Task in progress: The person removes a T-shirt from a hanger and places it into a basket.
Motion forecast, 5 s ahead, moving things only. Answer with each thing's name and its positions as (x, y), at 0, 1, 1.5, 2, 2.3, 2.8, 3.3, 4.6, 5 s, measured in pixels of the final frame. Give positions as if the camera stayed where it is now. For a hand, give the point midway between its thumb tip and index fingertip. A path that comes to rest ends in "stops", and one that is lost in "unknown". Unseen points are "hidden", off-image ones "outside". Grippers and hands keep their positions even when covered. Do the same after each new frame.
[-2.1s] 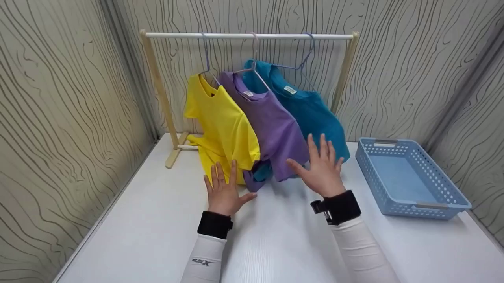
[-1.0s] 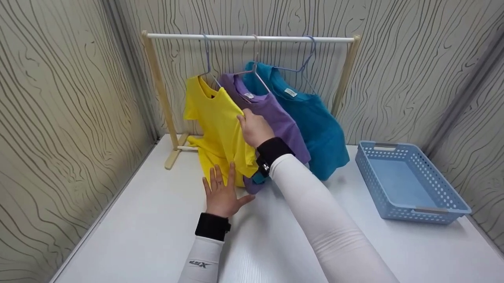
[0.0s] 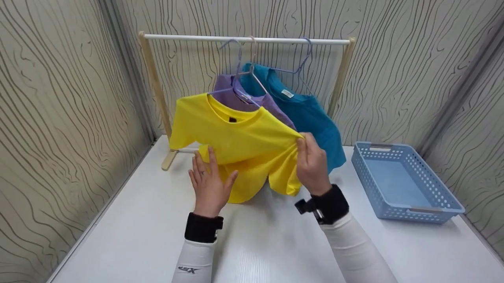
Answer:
yellow T-shirt: (240, 145) (285, 204) (278, 220) (275, 218) (279, 213) (282, 212) (285, 213) (276, 220) (276, 220)
light blue wire hanger: (235, 90) (288, 148) (298, 181) (297, 189) (313, 185) (321, 171) (343, 145) (300, 197) (296, 198)
left hand: (231, 168) (228, 182) (240, 190) (238, 188) (226, 181) (220, 179) (238, 187) (264, 179) (266, 198)
right hand: (302, 146) (366, 184) (310, 186) (308, 194) (321, 190) (340, 184) (371, 176) (315, 192) (308, 195)

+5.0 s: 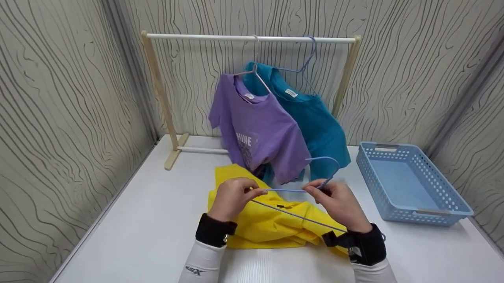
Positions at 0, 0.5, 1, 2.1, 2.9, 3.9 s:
yellow T-shirt: (280, 222) (280, 222) (280, 222) (280, 222) (272, 217) (267, 220)
light blue wire hanger: (299, 200) (289, 185) (281, 174) (263, 119) (236, 79) (235, 92)
left hand: (269, 199) (244, 185) (239, 182) (267, 193) (272, 218) (268, 223)
right hand: (312, 197) (337, 202) (348, 192) (324, 153) (277, 100) (262, 124)

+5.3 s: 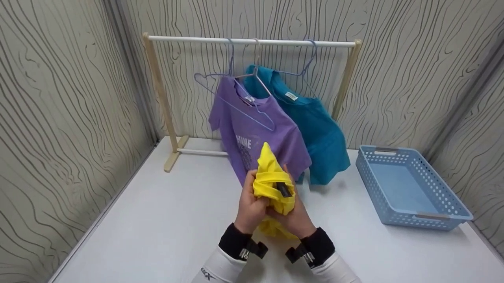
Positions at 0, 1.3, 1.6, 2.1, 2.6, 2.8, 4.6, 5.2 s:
yellow T-shirt: (273, 187) (299, 186) (300, 185) (320, 177) (404, 129) (428, 118) (392, 181) (404, 184)
left hand: (275, 190) (240, 171) (240, 178) (240, 185) stops
right hand: (280, 193) (308, 183) (309, 182) (332, 174) (416, 131) (439, 124) (400, 176) (371, 142)

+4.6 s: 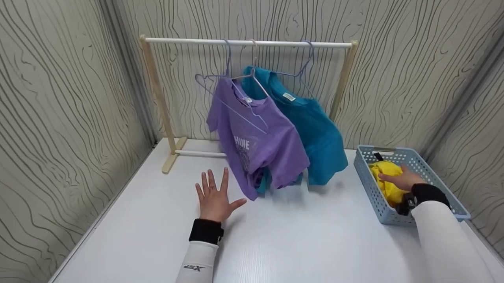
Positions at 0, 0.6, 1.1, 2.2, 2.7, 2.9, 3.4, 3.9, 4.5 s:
yellow T-shirt: (388, 181) (397, 186) stops
purple T-shirt: (257, 136) (257, 136) (257, 136) (258, 135) (269, 121) (280, 125) (296, 151) (309, 187) (286, 202)
pink wire hanger: (253, 79) (253, 79) (253, 79) (257, 75) (281, 57) (292, 62) (318, 101) (313, 145) (284, 167)
right hand: (397, 176) (368, 142) (317, 130) (297, 122) (322, 119) (335, 126) (362, 167) (383, 200) (372, 212)

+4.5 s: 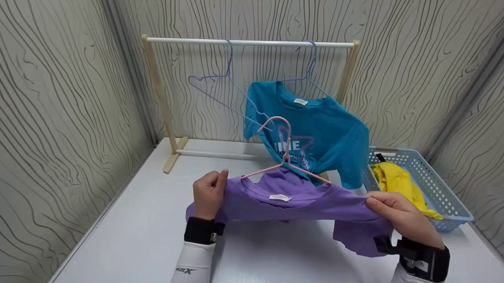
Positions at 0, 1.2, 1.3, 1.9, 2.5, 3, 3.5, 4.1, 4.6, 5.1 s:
purple T-shirt: (287, 203) (277, 214) (278, 214) (282, 209) (280, 208) (281, 207) (277, 209) stops
pink wire hanger: (285, 167) (297, 192) (297, 193) (305, 189) (319, 175) (336, 161) (413, 161) (355, 169) (316, 190) (301, 203)
left hand: (229, 187) (247, 194) (247, 194) (230, 188) (232, 188) (238, 193) (236, 195) (233, 195) (252, 174) (269, 202)
right hand: (373, 213) (304, 198) (305, 200) (317, 197) (342, 184) (367, 181) (427, 182) (386, 176) (334, 189) (310, 200)

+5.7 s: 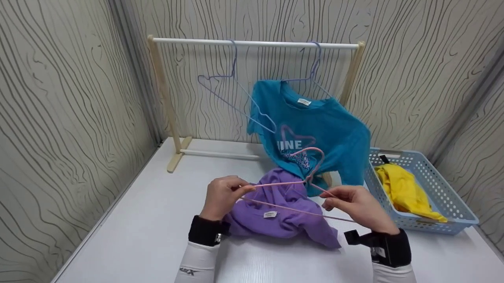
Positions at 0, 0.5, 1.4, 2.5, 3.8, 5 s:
purple T-shirt: (277, 211) (277, 211) (277, 211) (278, 212) (276, 214) (269, 199)
pink wire hanger: (299, 195) (291, 186) (302, 159) (294, 83) (277, 96) (278, 98)
left hand: (259, 196) (246, 190) (234, 168) (285, 209) (268, 204) (267, 181)
right hand: (329, 204) (352, 204) (372, 185) (335, 115) (312, 129) (281, 199)

